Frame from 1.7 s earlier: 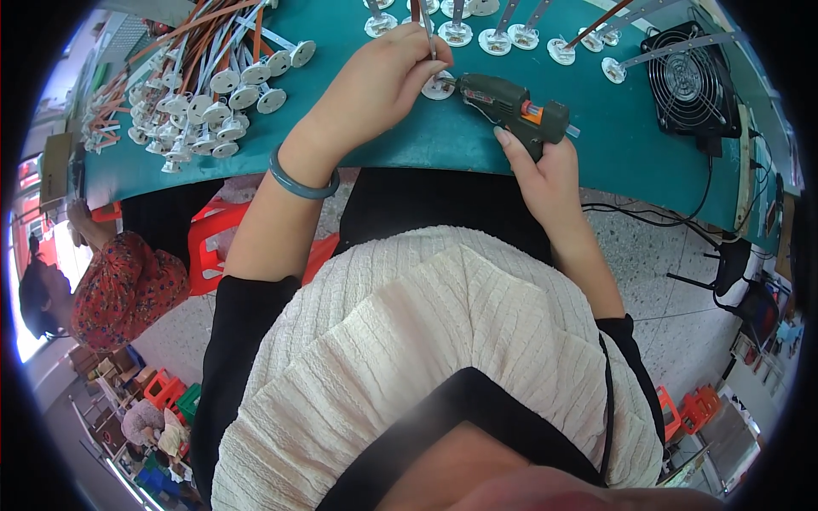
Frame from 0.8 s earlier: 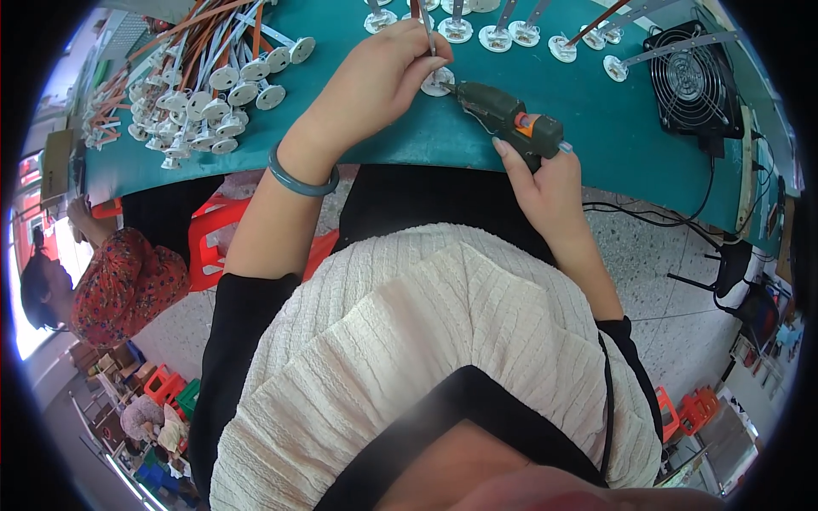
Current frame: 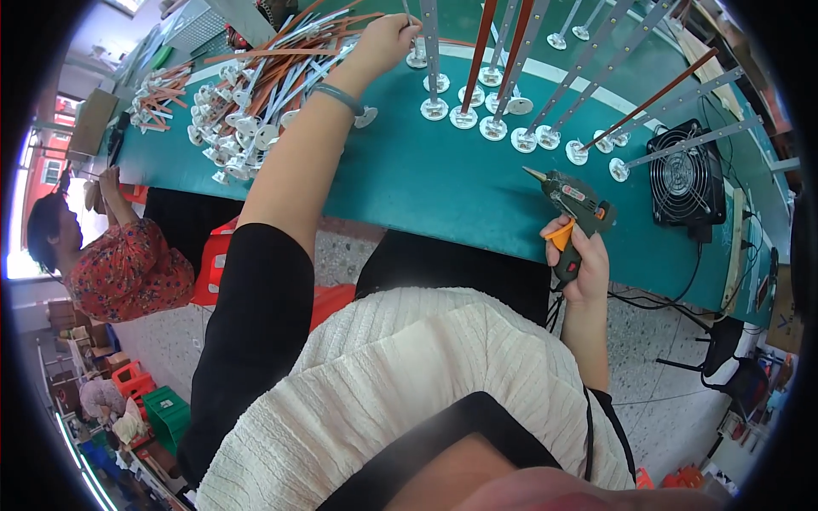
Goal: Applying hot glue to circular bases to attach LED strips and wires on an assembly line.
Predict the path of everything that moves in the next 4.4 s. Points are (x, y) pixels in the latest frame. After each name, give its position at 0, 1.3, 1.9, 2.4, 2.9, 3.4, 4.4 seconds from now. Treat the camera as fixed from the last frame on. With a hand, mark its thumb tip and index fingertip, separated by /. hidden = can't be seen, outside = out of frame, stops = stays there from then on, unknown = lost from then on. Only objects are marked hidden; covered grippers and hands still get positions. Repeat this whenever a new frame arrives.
dark green hot glue gun: (578, 208) (581, 209) (583, 208) (589, 211) (588, 214) (580, 209) (508, 195)
LED strip on round white base: (410, 23) (392, 47) stops
LED strip on round white base: hidden hidden hidden hidden (333, 36) (205, 96) (452, 131)
left hand: (416, 26)/(418, 25) (415, 88)/(422, 71) (374, 57)/(376, 65) (76, 200)/(76, 208) (315, 60)/(301, 56) (156, 77)/(168, 61) (458, 141)/(455, 130)
right hand: (577, 224)/(561, 215) (578, 227)/(564, 215) (580, 228)/(566, 215) (593, 231)/(574, 221) (587, 230)/(571, 221) (581, 230)/(565, 220) (491, 217)/(497, 205)

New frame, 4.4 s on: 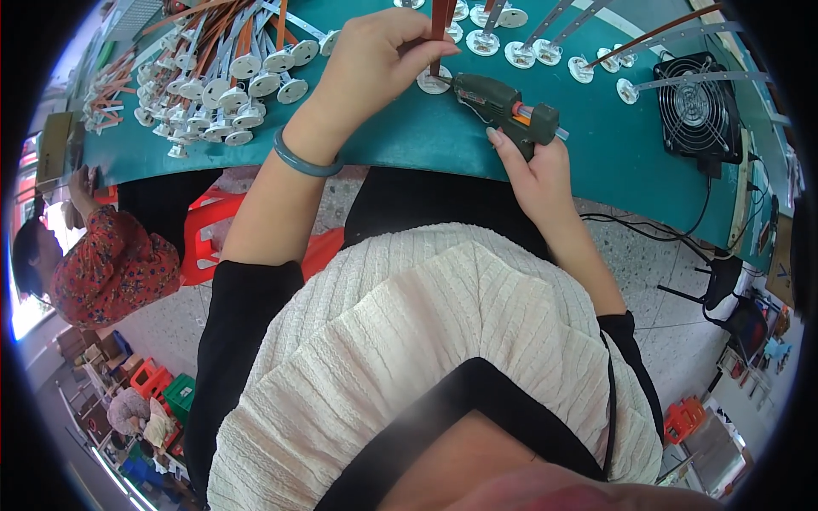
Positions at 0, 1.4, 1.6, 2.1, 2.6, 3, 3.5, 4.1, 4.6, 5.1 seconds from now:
dark green hot glue gun: (509, 110) (523, 112) (525, 112) (517, 109) (520, 108) (515, 121) (534, 120) (643, 132) (628, 147) (640, 159)
LED strip on round white base: (437, 41) (434, 43) (441, 43) (442, 43) (444, 43) (440, 44) (447, 30) (530, 32) (507, 29) (539, 56)
left hand: (446, 51)/(440, 39) (442, 53)/(440, 48) (448, 55)/(446, 48) (451, 54)/(450, 49) (452, 52)/(452, 45) (452, 52)/(451, 45) (444, 45)/(448, 44) (534, 42)/(531, 30) (527, 61)/(517, 48) (548, 84)/(542, 69)
right hand: (492, 135)/(497, 122) (506, 132)/(502, 126) (508, 134)/(505, 127) (499, 131)/(505, 128) (500, 131)/(507, 126) (499, 144)/(508, 127) (532, 137)/(522, 128) (640, 153)/(617, 140) (637, 152)/(618, 168) (556, 115)/(564, 94)

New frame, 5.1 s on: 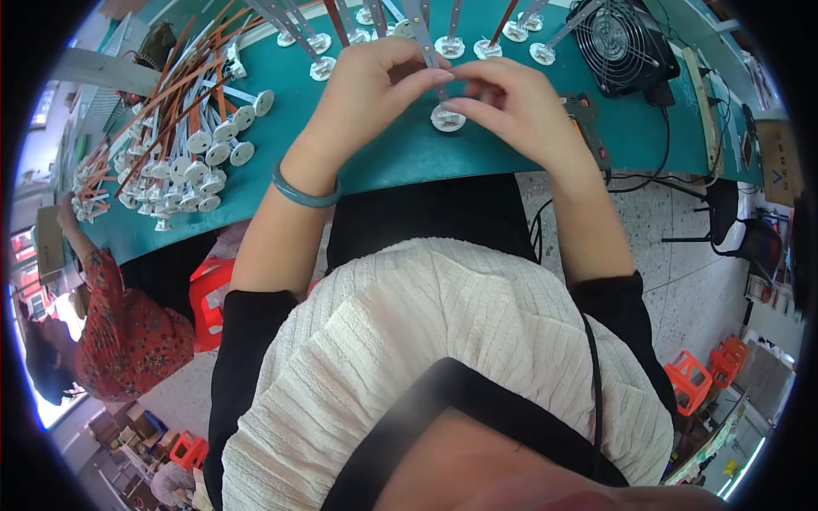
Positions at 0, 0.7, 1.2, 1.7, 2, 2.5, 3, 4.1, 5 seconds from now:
LED strip on round white base: (428, 54) (471, 58) (429, 71) (539, 42) (621, 43) (613, 31) (578, 20) (589, 5) (589, 5)
left hand: (441, 75)/(434, 64) (351, 78)/(359, 54) (434, 101)/(413, 94) (378, 99)/(384, 65) (395, 114)/(402, 132) (175, 152)/(188, 151) (274, 132)/(274, 132) (308, 80)/(307, 45) (283, 96)/(275, 95)
right hand: (465, 100)/(468, 79) (455, 84)/(461, 90) (446, 107)/(450, 101) (501, 64)/(505, 67) (558, 61)/(563, 62) (588, 52)/(595, 46) (534, 42)/(544, 34) outside/(634, 481) (478, 303)/(435, 106)

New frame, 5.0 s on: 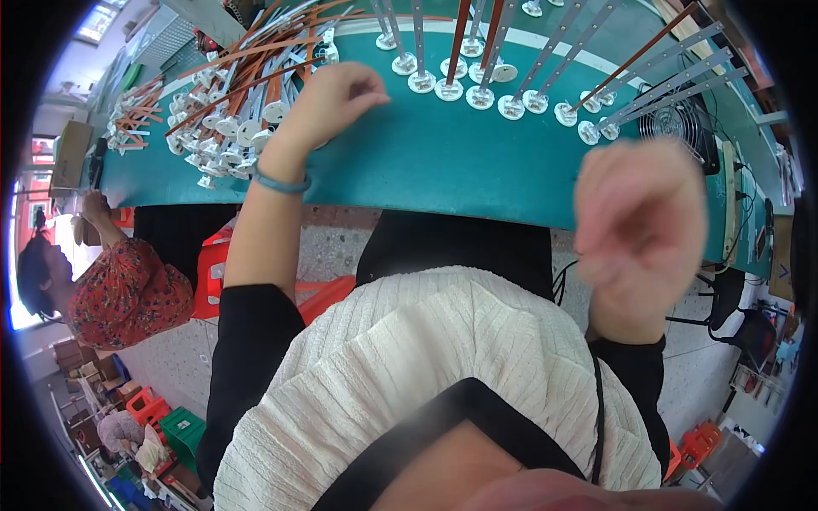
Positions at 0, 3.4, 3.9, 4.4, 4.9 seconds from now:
LED strip on round white base: (243, 87) (243, 87) (243, 87) (243, 87) (260, 70)

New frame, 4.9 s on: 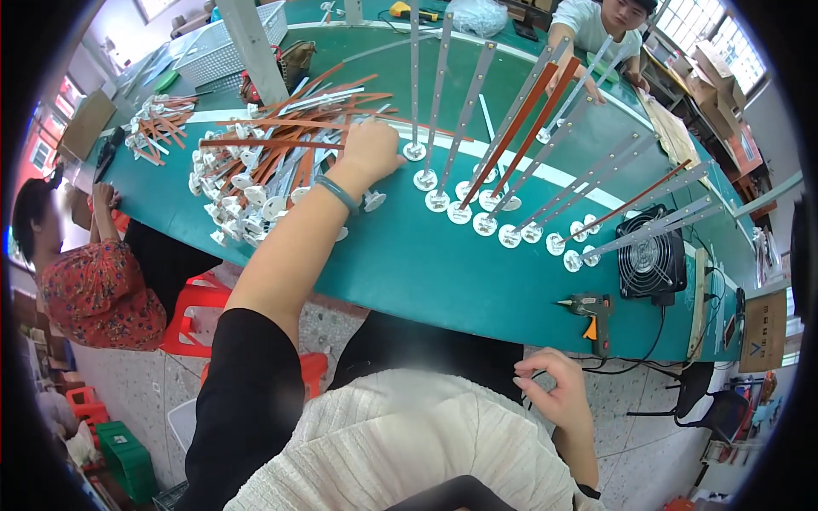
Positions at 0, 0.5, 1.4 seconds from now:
LED strip on round white base: (281, 143) (275, 196) (279, 190)
left hand: (396, 161)/(390, 143) (395, 143)/(394, 141) (241, 231)/(233, 222)
right hand: (518, 381)/(522, 369) (503, 364)/(504, 355) (608, 346)/(621, 340)

